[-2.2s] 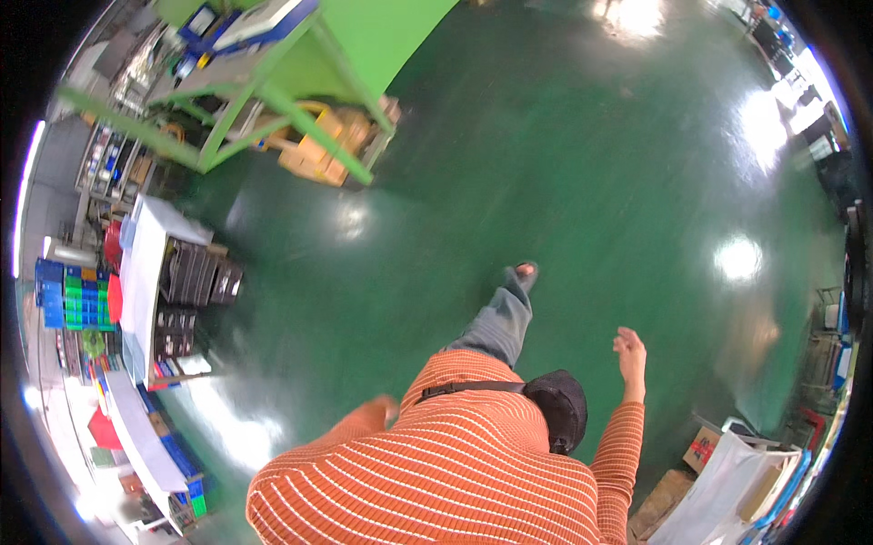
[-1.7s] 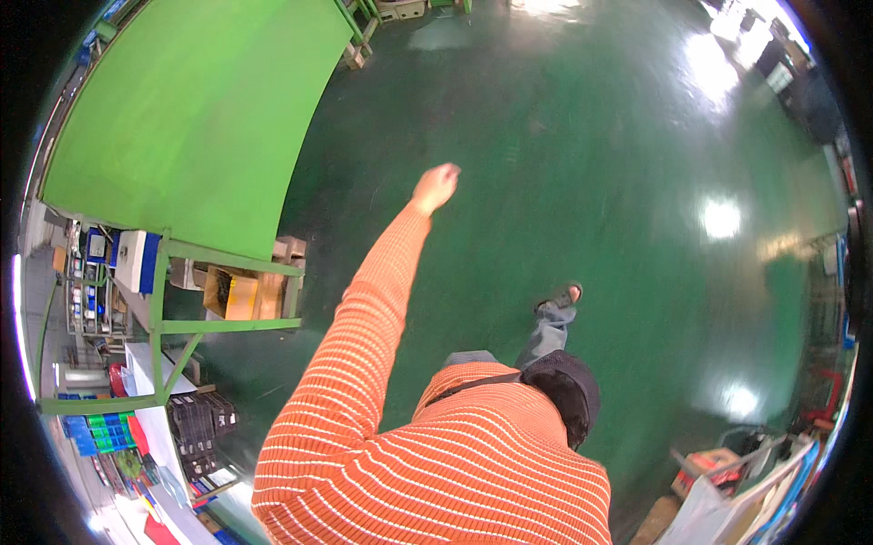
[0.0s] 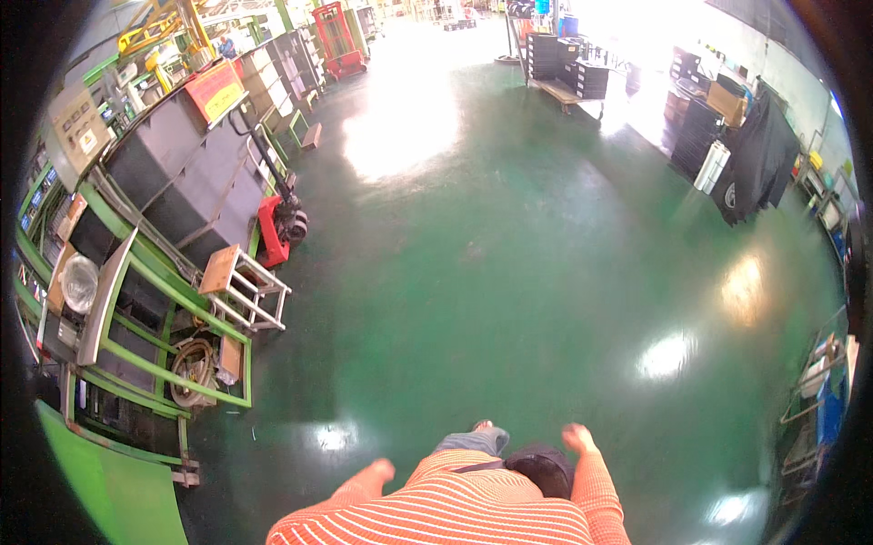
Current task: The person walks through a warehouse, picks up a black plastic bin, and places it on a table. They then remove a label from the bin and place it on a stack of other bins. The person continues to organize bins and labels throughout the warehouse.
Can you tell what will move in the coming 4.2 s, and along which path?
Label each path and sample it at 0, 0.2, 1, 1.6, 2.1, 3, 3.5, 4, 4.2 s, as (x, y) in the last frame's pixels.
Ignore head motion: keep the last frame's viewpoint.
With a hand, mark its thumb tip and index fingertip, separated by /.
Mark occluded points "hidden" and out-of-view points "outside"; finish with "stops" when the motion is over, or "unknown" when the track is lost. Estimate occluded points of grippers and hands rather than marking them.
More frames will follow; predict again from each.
left hand: (396, 456)/(393, 458) (457, 259)/(457, 260) (483, 194)/(479, 199) (496, 115)/(495, 119) (471, 76)/(471, 79) (449, 63)/(448, 64) (446, 38)/(446, 39) (433, 47)/(432, 48) (430, 35)/(430, 37)
right hand: (565, 434)/(565, 432) (617, 432)/(616, 431) (573, 152)/(572, 153) (550, 84)/(550, 86) (528, 79)/(529, 82) (484, 49)/(484, 51) (486, 46)/(487, 47) (462, 35)/(462, 36) (467, 38)/(468, 39)

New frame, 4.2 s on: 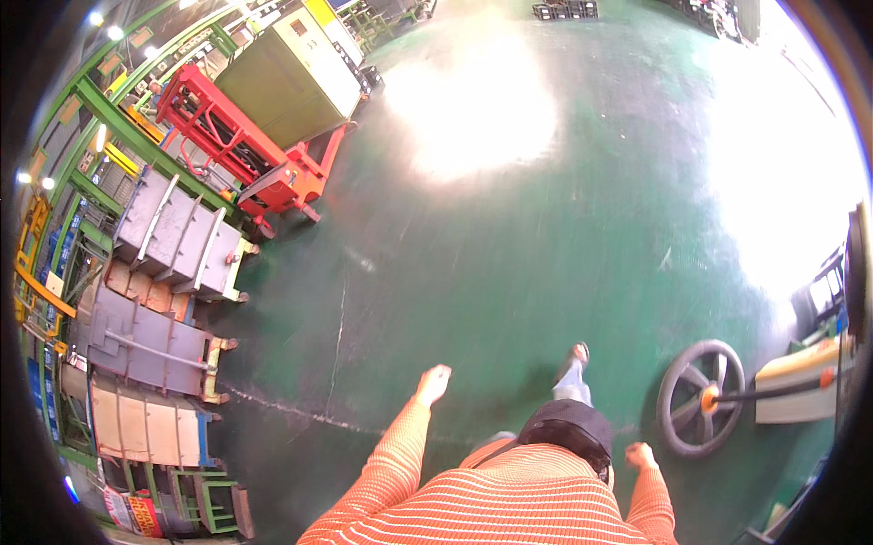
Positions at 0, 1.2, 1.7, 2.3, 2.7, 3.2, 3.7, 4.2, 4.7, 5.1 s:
white paper sheet with faint marks: hidden hidden hidden hidden (334, 47) (334, 47) (334, 47) (342, 66) (352, 73) (367, 63)
left hand: (450, 375)/(449, 376) (440, 79)/(441, 81) (425, 111)/(426, 114) (400, 33)/(401, 34) (380, 42)/(381, 43) (348, 34)/(348, 34) (331, 47)/(330, 52) (331, 58)/(325, 61) (334, 51)/(327, 52) (329, 47)/(323, 47)
right hand: (628, 455)/(626, 454) (571, 126)/(573, 129) (459, 33)/(459, 34) (473, 44)/(474, 45) (401, 26)/(401, 28) (386, 32)/(385, 33) (347, 35)/(345, 36) (341, 41)/(338, 44) stops

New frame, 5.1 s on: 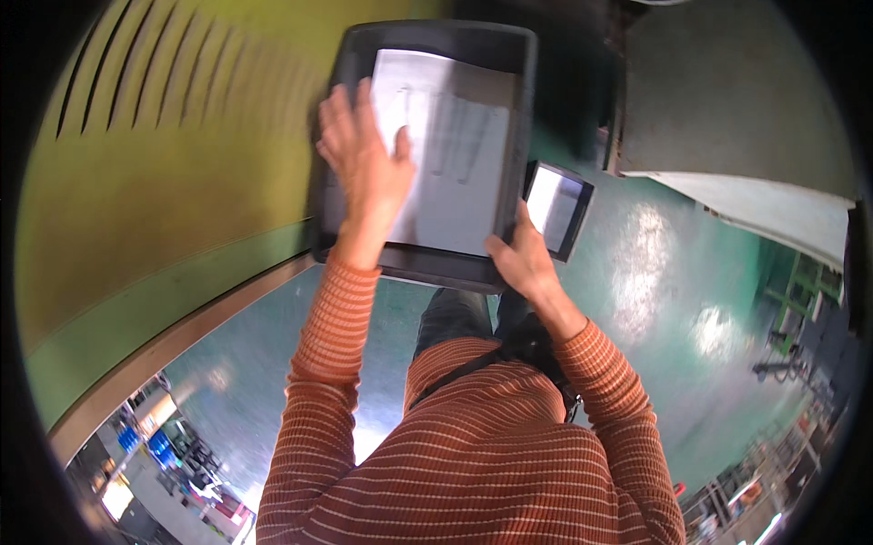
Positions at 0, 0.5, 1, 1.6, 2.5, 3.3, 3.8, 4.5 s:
black plastic bin with tan label: (426, 153) (613, 199) (595, 239) (577, 220) (646, 184) (579, 215) (569, 223) (569, 223)
black plastic bin with faded label: (555, 208) (555, 208) (555, 208) (553, 229) (573, 238) (546, 243) stops
left hand: (400, 130)/(366, 81) (461, 388)/(433, 403) (518, 263)/(516, 256) (539, 245)/(544, 241) (572, 254)/(574, 244) (537, 238)/(549, 236) (497, 249)/(477, 248) (485, 244)/(474, 237)
right hand: (490, 237)/(518, 195) (667, 285)/(670, 256) (620, 285)/(621, 275) (602, 250)/(602, 245) (677, 201)/(674, 197) (604, 245)/(607, 238) (552, 264)/(580, 255) (446, 235)/(429, 245)

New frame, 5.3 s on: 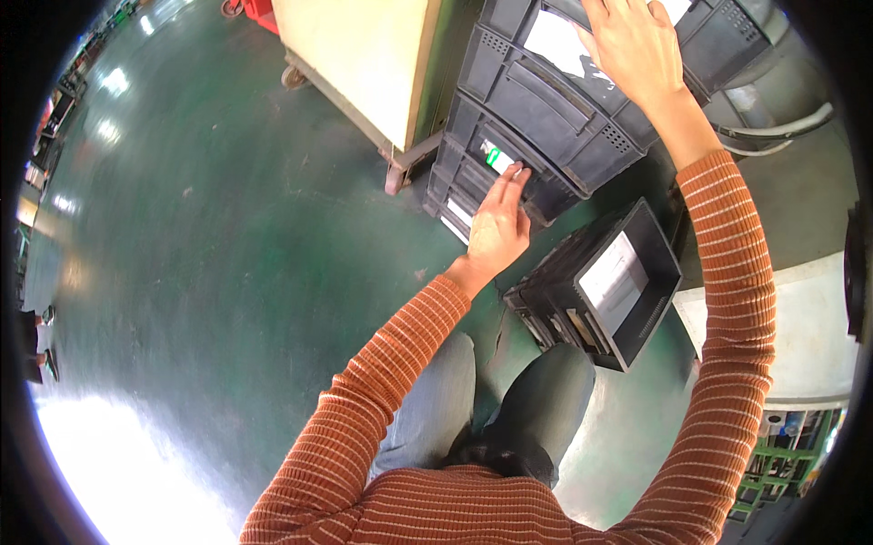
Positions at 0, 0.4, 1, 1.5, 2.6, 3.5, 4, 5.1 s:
black plastic bin with tan label: (622, 286) (622, 286) (622, 286) (622, 286) (622, 281) (647, 251) (637, 298) (637, 298)
black plastic bin with large green-marked label: (655, 16) (655, 16) (655, 16) (648, 18) (686, 35) (686, 35) (686, 35) hidden
black plastic bin with torn white label: (580, 54) (580, 54) (580, 54) (605, 56) (591, 87) (591, 87) (591, 87) (729, 121)
plain black plastic bin: (548, 106) (548, 106) (548, 106) (571, 100) (575, 131) stops
black plastic bin with small green-white label: (511, 161) (511, 161) (518, 152) (528, 139) (549, 179) stops
black plastic bin with faded label: (557, 311) (557, 311) (557, 311) (557, 311) (557, 311) (575, 288) (615, 303) (615, 303)
black plastic bin with pale label: (529, 316) (529, 316) (529, 316) (529, 316) (529, 316) (553, 288) (584, 304) (584, 304)
left hand: (516, 213)/(524, 172) (487, 222)/(480, 212) (490, 179)/(467, 173) (489, 179)/(465, 173) (490, 126)/(470, 135) (578, 313)/(577, 307) (577, 100)/(581, 68) unknown
right hand: (590, 26)/outside (530, 95)/(512, 45) (528, 150)/(495, 112) (542, 129)/(512, 89) (585, 355)/(613, 323) (625, 314)/(636, 296) (716, 151)/(703, 127) (801, 155)/(787, 130)

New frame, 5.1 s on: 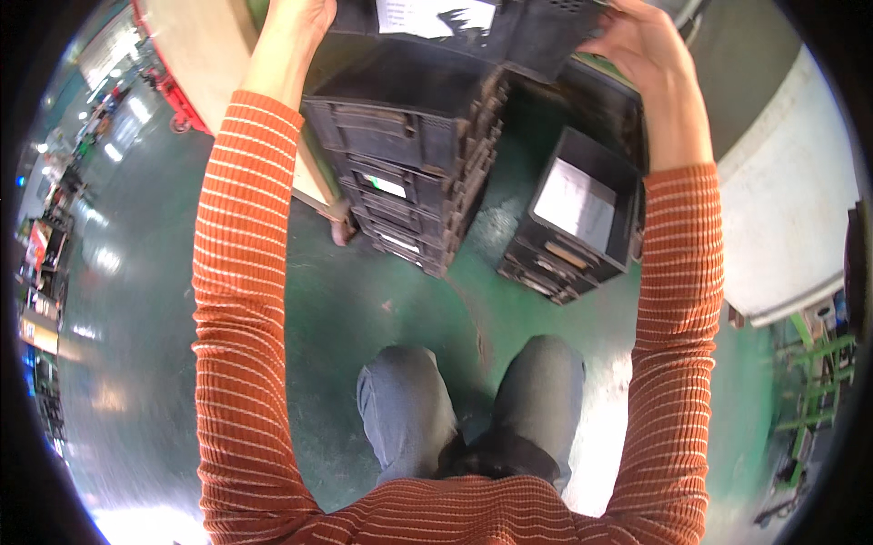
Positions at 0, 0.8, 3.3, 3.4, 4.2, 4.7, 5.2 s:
black plastic bin with large green-marked label: hidden (618, 175) (610, 192) stops
black plastic bin with torn white label: (457, 25) (582, 228) stops
plain black plastic bin: (402, 109) (402, 109) (684, 157) (672, 144) (634, 138) (646, 142) (646, 142)
black plastic bin with small green-white label: (405, 181) (405, 181) (405, 181) (405, 181) (405, 181) (393, 137) outside
left hand: outside (538, 162)/(536, 152) (429, 241)/(396, 206) (425, 239)/(392, 204) (425, 236)/(386, 205) (425, 244)/(387, 214) (422, 241)/(385, 216)
right hand: outside (661, 241)/(656, 225) (717, 204)/(726, 160) (707, 195)/(716, 151) (646, 142)/(641, 78) (388, 172)/(394, 133) outside

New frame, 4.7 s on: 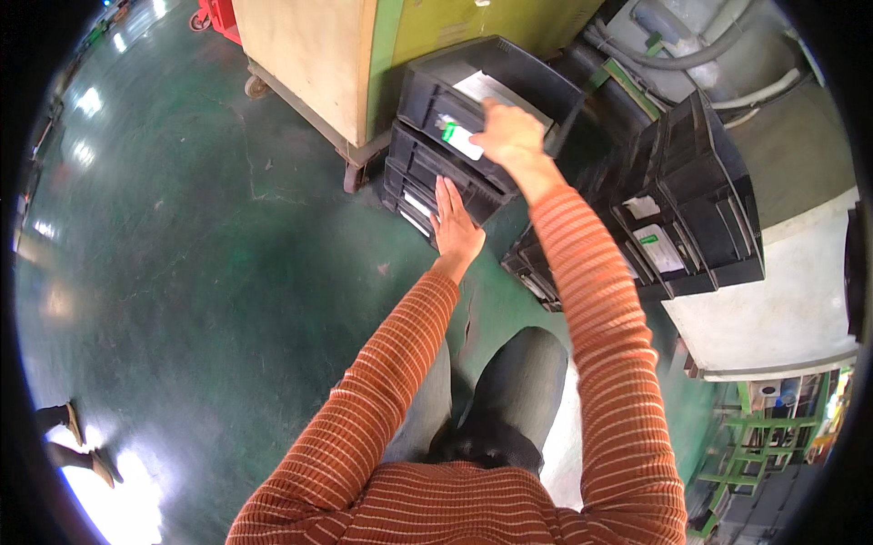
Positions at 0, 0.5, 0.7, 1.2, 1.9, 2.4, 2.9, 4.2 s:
black plastic bin with small green-white label: (488, 109) (790, 131) (790, 180) (754, 195) stops
black plastic bin with brown bottom: (443, 170) (443, 170) (443, 170) (443, 170) (443, 170) (477, 144) (471, 140) (277, 295)
black plastic bin with white label: (421, 206) (421, 206) (421, 206) (421, 206) (421, 206) (421, 206) (421, 206) (443, 232)
left hand: (468, 223)/(440, 180) (467, 219)/(438, 181) (471, 222)/(443, 184) (463, 216)/(433, 182) (469, 216)/(443, 185) (397, 280)/(396, 262) (325, 211)/(362, 211) (357, 281)/(339, 258)

